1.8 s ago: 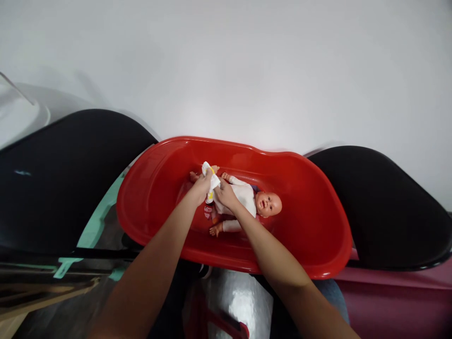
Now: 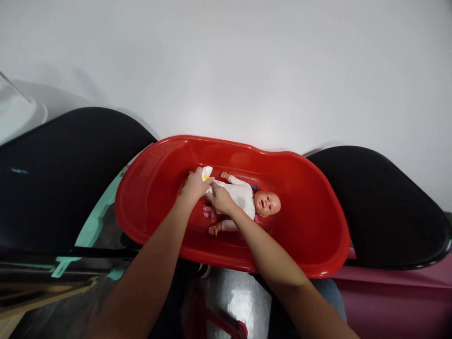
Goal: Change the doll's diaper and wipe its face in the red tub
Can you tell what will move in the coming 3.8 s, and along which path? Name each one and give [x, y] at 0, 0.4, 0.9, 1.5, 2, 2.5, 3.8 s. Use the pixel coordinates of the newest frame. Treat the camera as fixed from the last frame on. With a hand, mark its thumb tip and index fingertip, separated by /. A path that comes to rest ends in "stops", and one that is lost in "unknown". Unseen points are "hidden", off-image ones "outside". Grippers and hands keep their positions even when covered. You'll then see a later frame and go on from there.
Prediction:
left hand: [212, 177]/[205, 172] [209, 176]/[209, 171] [208, 173]/[206, 167] [209, 180]/[209, 169] [214, 175]/[210, 165] [207, 160]/[206, 165] [209, 178]/[210, 174]

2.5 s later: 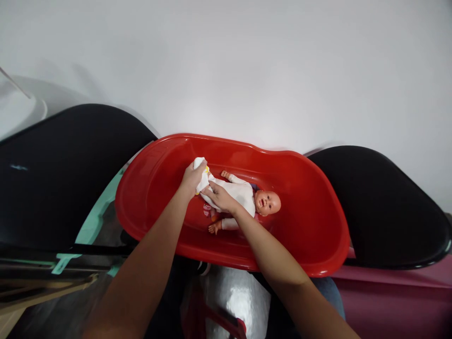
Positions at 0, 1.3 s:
left hand: [208, 158]/[206, 164] [209, 176]/[211, 172]

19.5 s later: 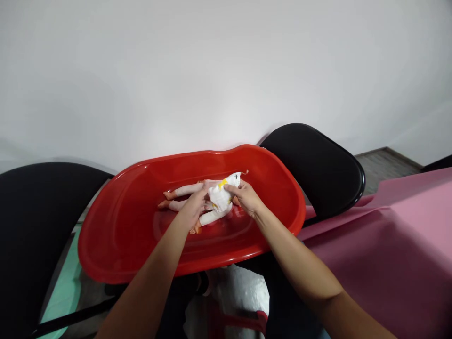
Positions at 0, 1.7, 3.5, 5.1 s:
white cloth with yellow print: [225, 190] [220, 194] hidden [244, 178]
left hand: [213, 184]/[216, 187] [205, 185]/[209, 185] [242, 202]/[231, 184] [241, 202]/[231, 184]
right hand: [224, 186]/[226, 185] [228, 194]/[228, 194] unknown

